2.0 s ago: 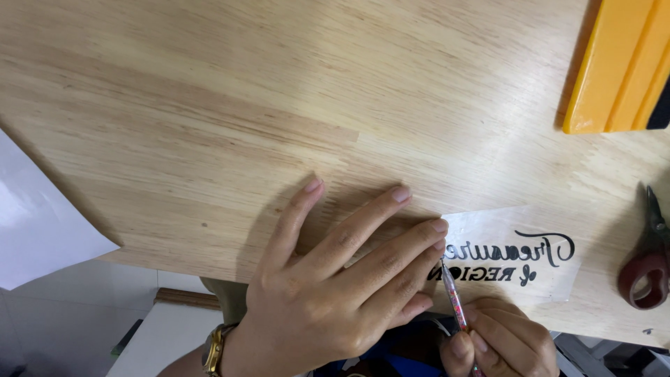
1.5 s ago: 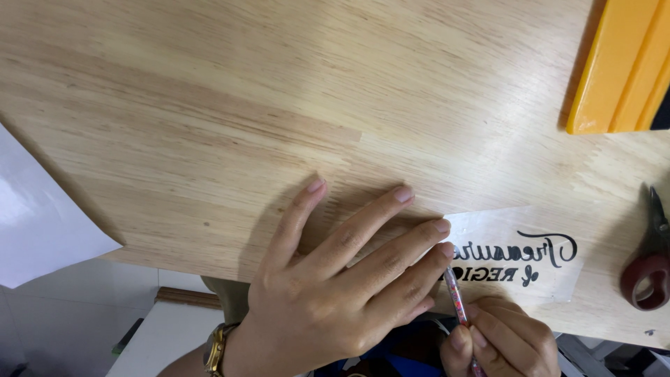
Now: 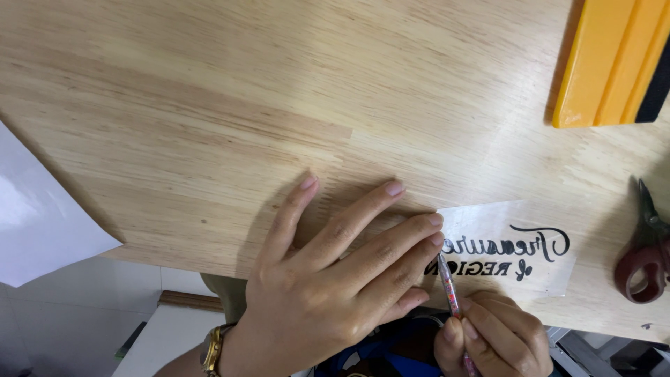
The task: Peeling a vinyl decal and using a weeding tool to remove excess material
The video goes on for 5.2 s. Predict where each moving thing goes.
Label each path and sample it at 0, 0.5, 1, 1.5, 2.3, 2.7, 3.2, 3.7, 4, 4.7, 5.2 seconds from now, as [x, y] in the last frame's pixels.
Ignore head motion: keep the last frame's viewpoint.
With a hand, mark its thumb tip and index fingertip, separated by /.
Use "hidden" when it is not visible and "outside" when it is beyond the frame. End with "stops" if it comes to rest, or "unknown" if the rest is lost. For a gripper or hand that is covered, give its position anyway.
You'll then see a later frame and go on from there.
clear decal sheet with black lettering: [485, 252] [488, 254] [488, 253] [489, 254] [489, 254] [490, 254] [490, 253] [492, 254] [494, 255] [502, 275] [502, 277]
colorful glitter weeding pen: [457, 317] [460, 320] [462, 321] [461, 318] [460, 319] [461, 320] [461, 318] [460, 319] [464, 321] [499, 353] [502, 371]
left hand: [438, 274]/[438, 238] [442, 278]/[442, 237] [441, 277]/[441, 236] [443, 278]/[437, 242] [443, 278]/[438, 240] [444, 279]/[437, 243] [444, 281]/[439, 241] [450, 282]/[438, 248] [450, 282]/[442, 249] [452, 300]/[451, 259] [452, 301]/[445, 265]
right hand: [456, 319]/[462, 322] [456, 328]/[465, 325] [464, 332]/[465, 328] [458, 325]/[465, 323] [460, 328]/[464, 327] [462, 328]/[463, 324] [460, 324]/[465, 325] [456, 326]/[467, 328] [459, 330]/[469, 325] [486, 332]/[499, 342] [479, 329]/[489, 342]

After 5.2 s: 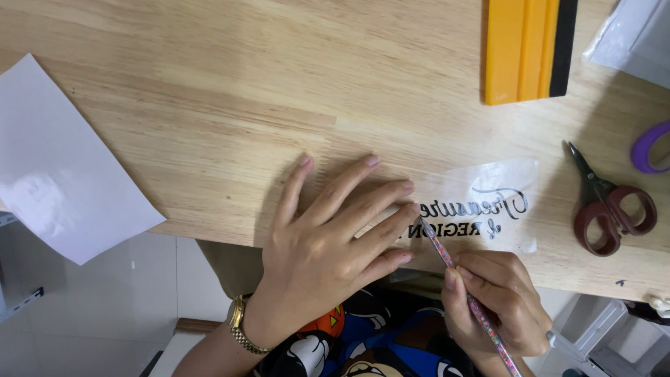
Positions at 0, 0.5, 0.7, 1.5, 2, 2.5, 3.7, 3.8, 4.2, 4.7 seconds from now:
clear decal sheet with black lettering: [454, 214] [456, 213] [455, 213] [452, 215] [430, 198] [412, 174] [397, 169] [399, 170] [405, 176] [407, 176]
colorful glitter weeding pen: [471, 301] [474, 299] [476, 299] [549, 320] [476, 289] [465, 293] [457, 273] [458, 274] [466, 275] [516, 297]
left hand: [420, 239]/[411, 210] [420, 237]/[411, 210] [415, 235]/[414, 212] [387, 238]/[417, 174] [412, 222]/[403, 168] [414, 188]/[399, 160] [400, 194]/[391, 155] [401, 195]/[392, 156] [395, 185]/[396, 167] [400, 183]/[395, 160]
right hand: [450, 269]/[460, 280] [450, 269]/[461, 276] [454, 270]/[464, 275] [550, 312]/[537, 286] [451, 273]/[464, 275] [450, 290]/[452, 295] [443, 259]/[442, 261] [443, 263]/[446, 267] [454, 271]/[449, 261] [525, 273]/[529, 291]

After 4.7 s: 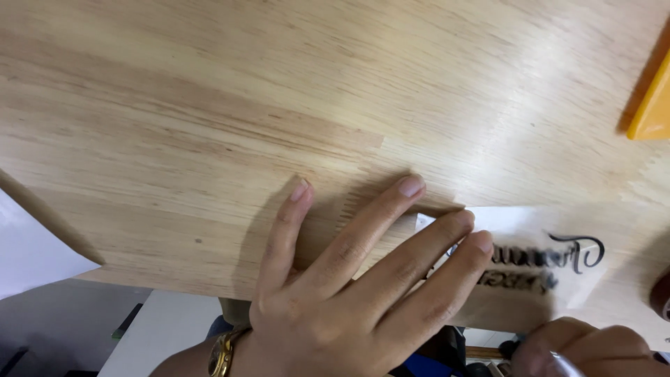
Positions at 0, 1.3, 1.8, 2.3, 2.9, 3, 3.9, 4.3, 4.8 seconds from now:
clear decal sheet with black lettering: [505, 262] [528, 262] [534, 272] [546, 277] [549, 276] [549, 278] [547, 294] [546, 289] [546, 287]
colorful glitter weeding pen: [571, 370] [495, 353] [501, 357] [509, 364] [517, 367] [526, 371] outside outside outside
left hand: [483, 261]/[490, 236] [489, 262]/[507, 248] [504, 283]/[510, 253] [511, 318]/[514, 249] [510, 315]/[512, 246] [513, 317]/[512, 248] [512, 320]/[514, 247] stops
right hand: [591, 347]/[586, 360] [491, 342]/[496, 353] [493, 347]/[491, 338] [499, 348]/[497, 348] [503, 344]/[496, 346] [508, 345]/[496, 348] [567, 370]/[566, 375] [564, 356]/[568, 373] [541, 349]/[560, 369]

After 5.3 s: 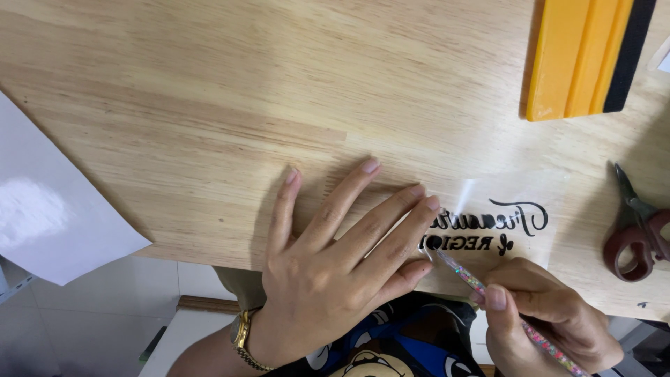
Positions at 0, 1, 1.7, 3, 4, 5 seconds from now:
clear decal sheet with black lettering: [464, 227] [464, 230] [464, 230] [477, 234] [494, 239] [494, 241]
colorful glitter weeding pen: [516, 318] [536, 325] [516, 325] [532, 341] [545, 357] [552, 365]
left hand: [441, 258]/[438, 198] [443, 260]/[436, 200] [442, 261]/[441, 205] [450, 266]/[443, 237] [444, 260]/[452, 253] [445, 260]/[459, 254]
right hand: [492, 289]/[506, 310] [511, 285]/[521, 313] [490, 286]/[502, 312] [493, 298]/[510, 317] [492, 297]/[505, 315] [497, 300]/[510, 322]

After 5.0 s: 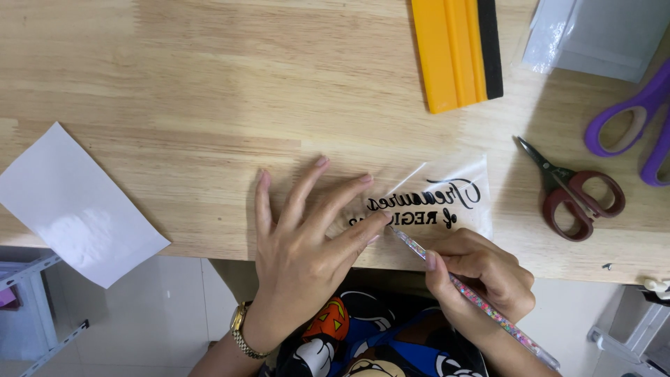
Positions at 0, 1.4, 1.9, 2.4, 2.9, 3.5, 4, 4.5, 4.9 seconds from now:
clear decal sheet with black lettering: [414, 204] [406, 208] [405, 208] [408, 203] [402, 197] [402, 195] [399, 195] [399, 195] [397, 202]
colorful glitter weeding pen: [474, 298] [469, 294] [483, 293] [539, 275] [542, 301] [517, 308] [474, 273] [472, 266] [492, 266]
left hand: [381, 225]/[388, 218] [375, 229]/[391, 225] [366, 230]/[395, 216] [379, 230]/[361, 185] [359, 224]/[389, 203] [364, 222]/[374, 200] [364, 219]/[381, 197] [362, 220]/[381, 203] [370, 235]/[355, 195]
right hand: [426, 253]/[441, 270] [423, 254]/[439, 267] [438, 256]/[453, 267] [526, 266]/[527, 264] [526, 286]/[536, 278] [476, 276]/[494, 273] [413, 237]/[428, 235] [412, 247]/[428, 232] [446, 249]/[455, 239]

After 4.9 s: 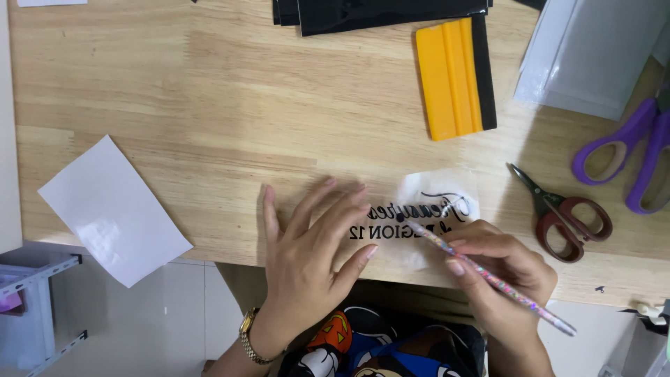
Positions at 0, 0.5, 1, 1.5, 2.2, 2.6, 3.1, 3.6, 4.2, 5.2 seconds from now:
clear decal sheet with black lettering: [404, 216] [412, 229] [382, 220] [387, 230] [387, 230] [387, 230] [387, 218] [376, 216] [372, 209] [377, 209]
colorful glitter weeding pen: [489, 276] [558, 320] [556, 369] outside outside outside [497, 303] [432, 284] [433, 286] [416, 273]
tiny black vinyl scrap: [400, 217] [471, 267] [465, 302] outside outside [371, 316] hidden hidden hidden hidden
left hand: [379, 244]/[367, 207] [377, 248]/[370, 215] [355, 254]/[352, 246] [353, 355]/[370, 336] outside [354, 318]/[373, 305] [398, 252]/[382, 197] [388, 231]/[370, 191] [379, 219]/[370, 190] [383, 222]/[374, 192]
right hand: [447, 260]/[456, 251] [541, 319]/[539, 299] [531, 361]/[534, 346] outside outside [476, 352]/[491, 352] [470, 282]/[480, 274] [413, 266]/[419, 273] [422, 280]/[428, 278] [407, 275]/[405, 259]

